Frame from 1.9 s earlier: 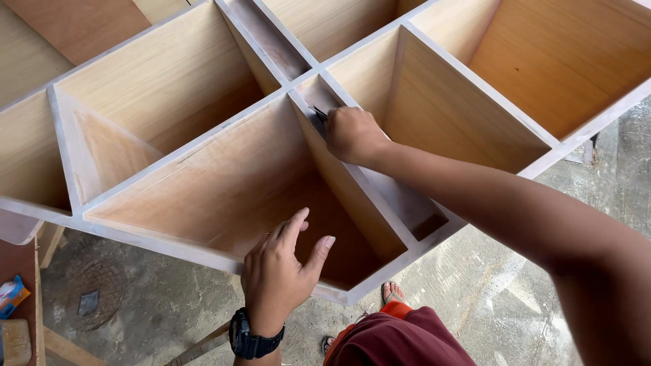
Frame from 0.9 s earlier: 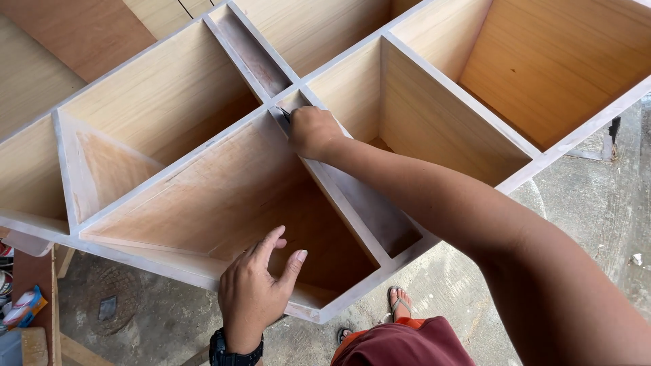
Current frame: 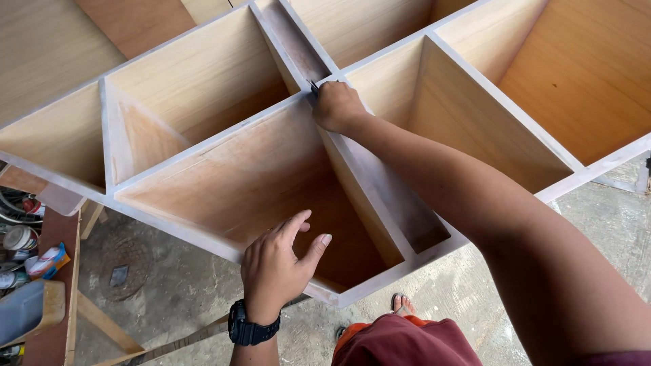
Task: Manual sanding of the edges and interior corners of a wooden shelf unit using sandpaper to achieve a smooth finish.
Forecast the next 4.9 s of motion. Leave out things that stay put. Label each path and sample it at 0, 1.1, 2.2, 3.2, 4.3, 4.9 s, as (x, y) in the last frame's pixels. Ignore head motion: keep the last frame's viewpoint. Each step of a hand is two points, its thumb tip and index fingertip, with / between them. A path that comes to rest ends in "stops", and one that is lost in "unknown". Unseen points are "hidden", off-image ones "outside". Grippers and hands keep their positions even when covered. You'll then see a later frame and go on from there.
folded gray sandpaper: (314, 89) (325, 102) (378, 192) (368, 226) (349, 192) (318, 113)
right hand: (328, 107)/(325, 108) (341, 115)/(340, 117) (394, 205)/(402, 210) (394, 236)/(391, 229) (377, 200)/(356, 192) (346, 116)/(341, 122)

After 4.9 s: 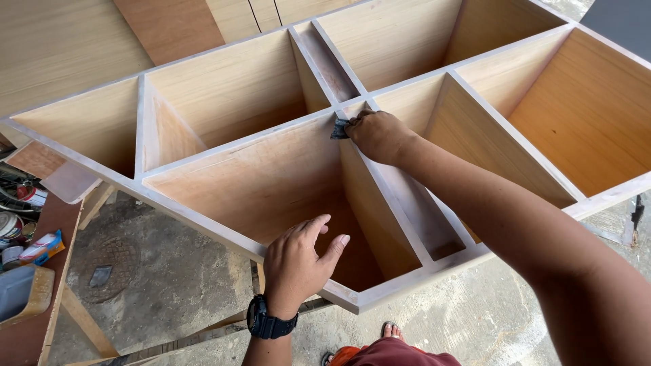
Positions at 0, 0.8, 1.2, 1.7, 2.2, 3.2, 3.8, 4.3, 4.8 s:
folded gray sandpaper: (341, 128) (329, 111) (332, 131) (342, 101) (343, 127) (345, 138) (353, 148) (390, 213) (404, 238)
right hand: (367, 134)/(362, 139) (353, 116)/(347, 119) (345, 131)/(340, 132) (346, 135)/(351, 134) (346, 137)/(344, 132) (354, 130)/(341, 130) (362, 150)/(347, 147) (393, 226)/(379, 216) (423, 249)/(394, 235)

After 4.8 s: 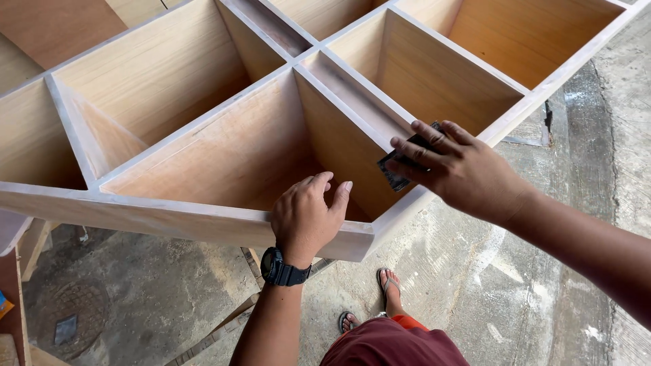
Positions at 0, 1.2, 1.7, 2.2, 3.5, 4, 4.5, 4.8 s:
folded gray sandpaper: (404, 165) hidden hidden hidden hidden (364, 207) (376, 196) (375, 196)
right hand: (423, 169)/(395, 164) (401, 213)/(380, 221) (391, 210)/(379, 223) (403, 206)/(390, 214) (389, 207)/(392, 226) (389, 210)/(393, 224) (395, 218)/(370, 214) (409, 229)/(377, 214)

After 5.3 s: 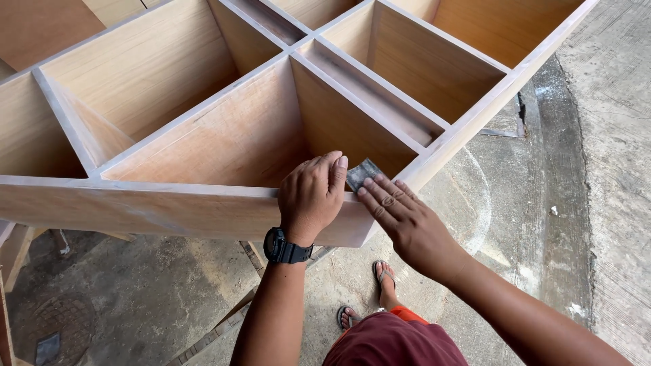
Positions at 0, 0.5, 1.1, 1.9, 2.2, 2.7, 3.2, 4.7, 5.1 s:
folded gray sandpaper: (364, 176) (405, 155) (443, 123) (406, 159) (448, 124) (398, 163) hidden (396, 172) (390, 169)
right hand: (397, 213)/(356, 192) (441, 195)/(404, 167) (470, 160)/(440, 134) (440, 184)/(404, 170) (473, 155)/(443, 130) (430, 161)/(406, 167) (427, 170)/(416, 176) (424, 176)/(401, 174) (423, 172)/(395, 164)

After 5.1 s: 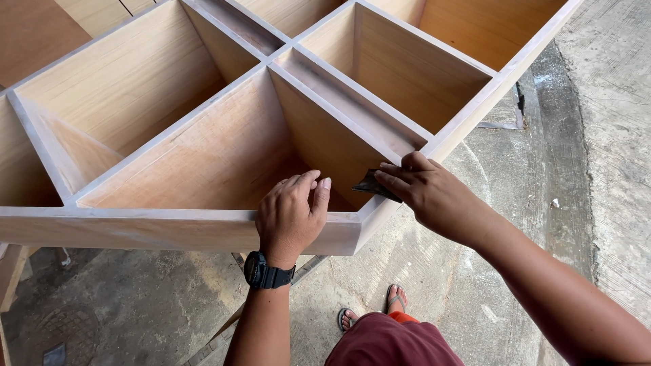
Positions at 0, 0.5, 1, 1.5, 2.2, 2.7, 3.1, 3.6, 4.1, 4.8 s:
folded gray sandpaper: (374, 184) (377, 184) (459, 139) (504, 114) (468, 89) (468, 98) (481, 83) (444, 115) (421, 142) (430, 130)
left hand: (327, 182)/(318, 174) (330, 182)/(319, 175) (330, 182)/(321, 178) (334, 184)/(321, 177) (389, 233)/(364, 187) (364, 217)/(363, 189) (362, 218)/(362, 190) (363, 220)/(365, 193) (368, 220)/(364, 194) (378, 216)/(367, 192)
right hand: (408, 186)/(379, 179) (411, 191)/(379, 179) (492, 172)/(467, 138) (523, 148)/(508, 111) (480, 118)/(467, 89) (469, 131)/(466, 99) (492, 118)/(479, 79) (462, 160)/(442, 122) (450, 186)/(420, 153) (454, 176)/(426, 138)

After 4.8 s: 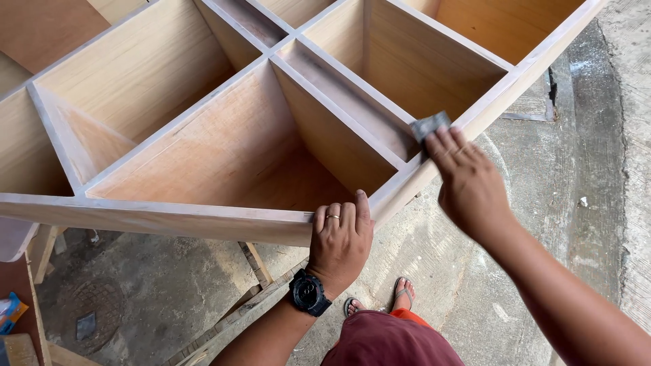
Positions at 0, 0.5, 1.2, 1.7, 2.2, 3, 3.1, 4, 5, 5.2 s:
folded gray sandpaper: (431, 128) (431, 133) (450, 116) hidden hidden (454, 122) hidden hidden (479, 92) (484, 90)
left hand: (372, 215)/(360, 191) (372, 217)/(360, 193) (373, 216)/(360, 192) (374, 216)/(360, 195) (398, 212)/(370, 194) (426, 167)/(397, 149) (426, 167)/(399, 150) (422, 171)/(399, 156) stops
right hand: (455, 176)/(427, 136) (456, 175)/(429, 142) (494, 128)/(441, 116) (478, 124)/(441, 138) (476, 125)/(433, 137) (505, 104)/(450, 119) (487, 112)/(463, 122) (527, 81)/(478, 99) (524, 83)/(476, 92) (541, 76)/(479, 89)

